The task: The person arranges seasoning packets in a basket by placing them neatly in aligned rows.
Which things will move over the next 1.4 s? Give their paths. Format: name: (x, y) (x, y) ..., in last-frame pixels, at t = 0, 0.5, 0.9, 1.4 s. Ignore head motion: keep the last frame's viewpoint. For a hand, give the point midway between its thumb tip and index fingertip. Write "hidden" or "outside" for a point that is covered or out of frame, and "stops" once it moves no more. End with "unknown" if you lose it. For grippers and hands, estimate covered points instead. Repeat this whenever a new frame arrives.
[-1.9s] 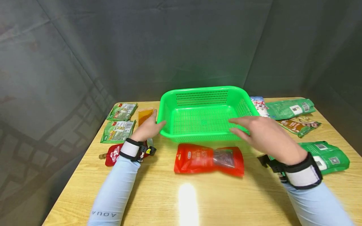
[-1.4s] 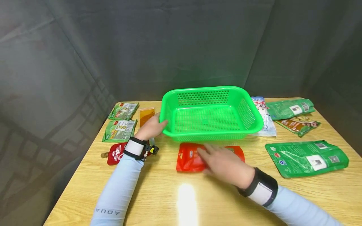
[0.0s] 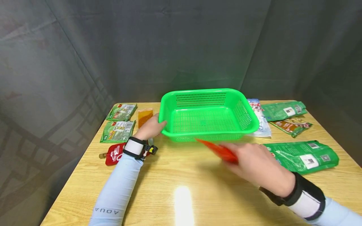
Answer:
large red seasoning pouch: (222, 152) (263, 108) (264, 84) (254, 81)
right hand: (226, 157) (258, 106) (262, 82) (254, 79)

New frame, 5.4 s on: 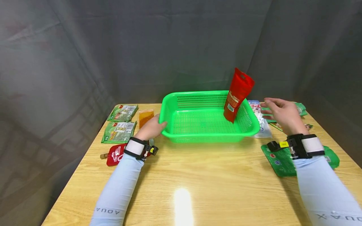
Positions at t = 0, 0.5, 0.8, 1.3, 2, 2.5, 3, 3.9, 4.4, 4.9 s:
Heinz ketchup spout pouch: (123, 153) (123, 153) (123, 153) (123, 153) (123, 153) (136, 148) (136, 149) (137, 145) (136, 139) (138, 131)
left hand: (169, 120) (169, 120) (168, 120) (168, 118) (151, 125) (131, 151) (124, 155) (122, 158) (124, 144) (132, 116)
right hand: (269, 98) (258, 113) stops

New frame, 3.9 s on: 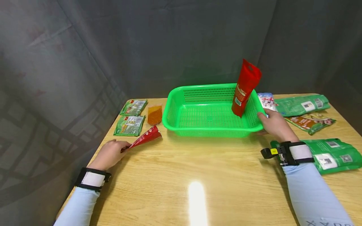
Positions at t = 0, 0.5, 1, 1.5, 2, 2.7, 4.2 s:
Heinz ketchup spout pouch: (143, 138) (140, 133) (140, 125) (148, 126) (144, 127) (153, 97) (226, 93)
left hand: (129, 150) (129, 137) (135, 111) (147, 118) (146, 123) (155, 94) (230, 90)

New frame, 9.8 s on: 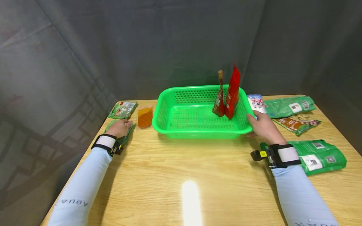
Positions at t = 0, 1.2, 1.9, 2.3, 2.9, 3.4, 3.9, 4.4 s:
green and yellow seasoning packet: (120, 132) (115, 141) (117, 135) (110, 134) (117, 112) (132, 98) (157, 88) (186, 88)
left hand: (131, 124) (126, 139) (115, 141) (108, 131) (115, 110) (131, 97) (156, 89) (184, 88)

